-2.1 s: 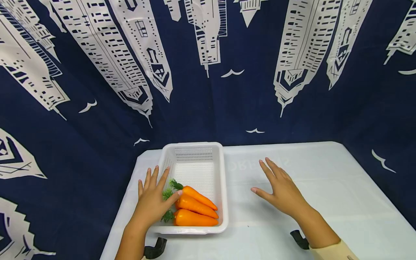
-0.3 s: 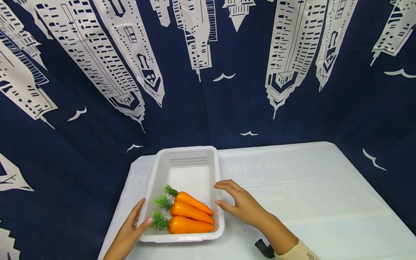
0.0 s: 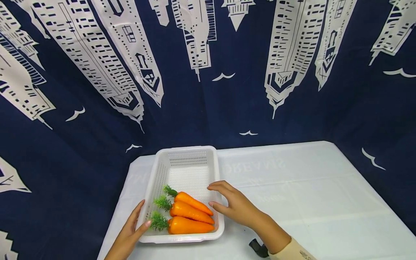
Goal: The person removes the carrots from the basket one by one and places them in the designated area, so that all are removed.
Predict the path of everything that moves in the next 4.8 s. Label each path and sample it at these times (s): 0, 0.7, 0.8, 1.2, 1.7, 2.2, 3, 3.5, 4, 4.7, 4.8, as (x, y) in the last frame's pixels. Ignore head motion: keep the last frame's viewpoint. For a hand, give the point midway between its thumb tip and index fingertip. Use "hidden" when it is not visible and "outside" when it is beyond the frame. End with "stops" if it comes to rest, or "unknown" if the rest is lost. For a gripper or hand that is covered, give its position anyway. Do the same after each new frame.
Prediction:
left hand: (153, 208) (154, 217) stops
right hand: (213, 197) (202, 202) (201, 203) (198, 205) (195, 208) (191, 210) stops

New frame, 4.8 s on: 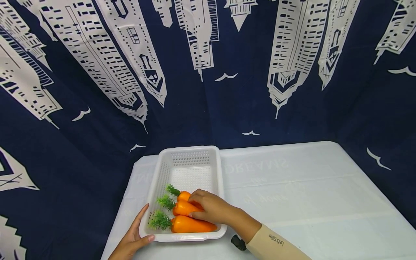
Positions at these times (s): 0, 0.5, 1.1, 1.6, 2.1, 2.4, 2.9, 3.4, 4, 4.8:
orange toy carrot with green leaves: (189, 209) (191, 207) (191, 203) (192, 199) (197, 190) (205, 184) (216, 179) (226, 178) (229, 179) (235, 184)
right hand: (193, 210) (194, 207) (194, 203) (195, 197) (201, 187) (208, 180) (220, 175) (230, 173) (233, 174) (240, 177)

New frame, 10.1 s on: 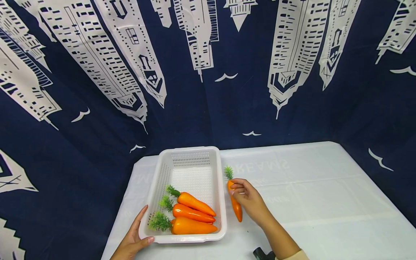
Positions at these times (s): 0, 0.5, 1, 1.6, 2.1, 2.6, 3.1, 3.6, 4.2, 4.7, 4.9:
right hand: (235, 186) (228, 189) (218, 197) (203, 211) (196, 219) (192, 222) (189, 225) (188, 224) stops

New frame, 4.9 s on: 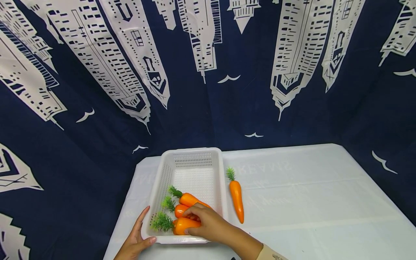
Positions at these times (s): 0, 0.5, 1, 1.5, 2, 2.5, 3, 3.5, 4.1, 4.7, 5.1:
orange toy carrot with green leaves: (190, 226) (190, 226) (191, 226) (191, 225) (192, 222) (193, 218) (196, 213) (202, 205) (212, 198) (222, 193) (230, 193)
right hand: (188, 225) (188, 225) (188, 225) (187, 224) (188, 220) (190, 214) (194, 206) (202, 198) (214, 190) (226, 183) (234, 183)

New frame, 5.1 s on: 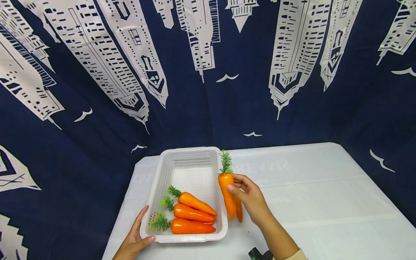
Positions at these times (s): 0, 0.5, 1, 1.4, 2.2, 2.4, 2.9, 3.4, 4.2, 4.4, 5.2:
orange toy carrot with green leaves: (228, 192) (236, 193) (243, 193) (245, 194) (247, 197) stops
right hand: (233, 182) (241, 182) (248, 180) (251, 180) (252, 183) (253, 184) (252, 185) (252, 186) (255, 185) (255, 184) (251, 179)

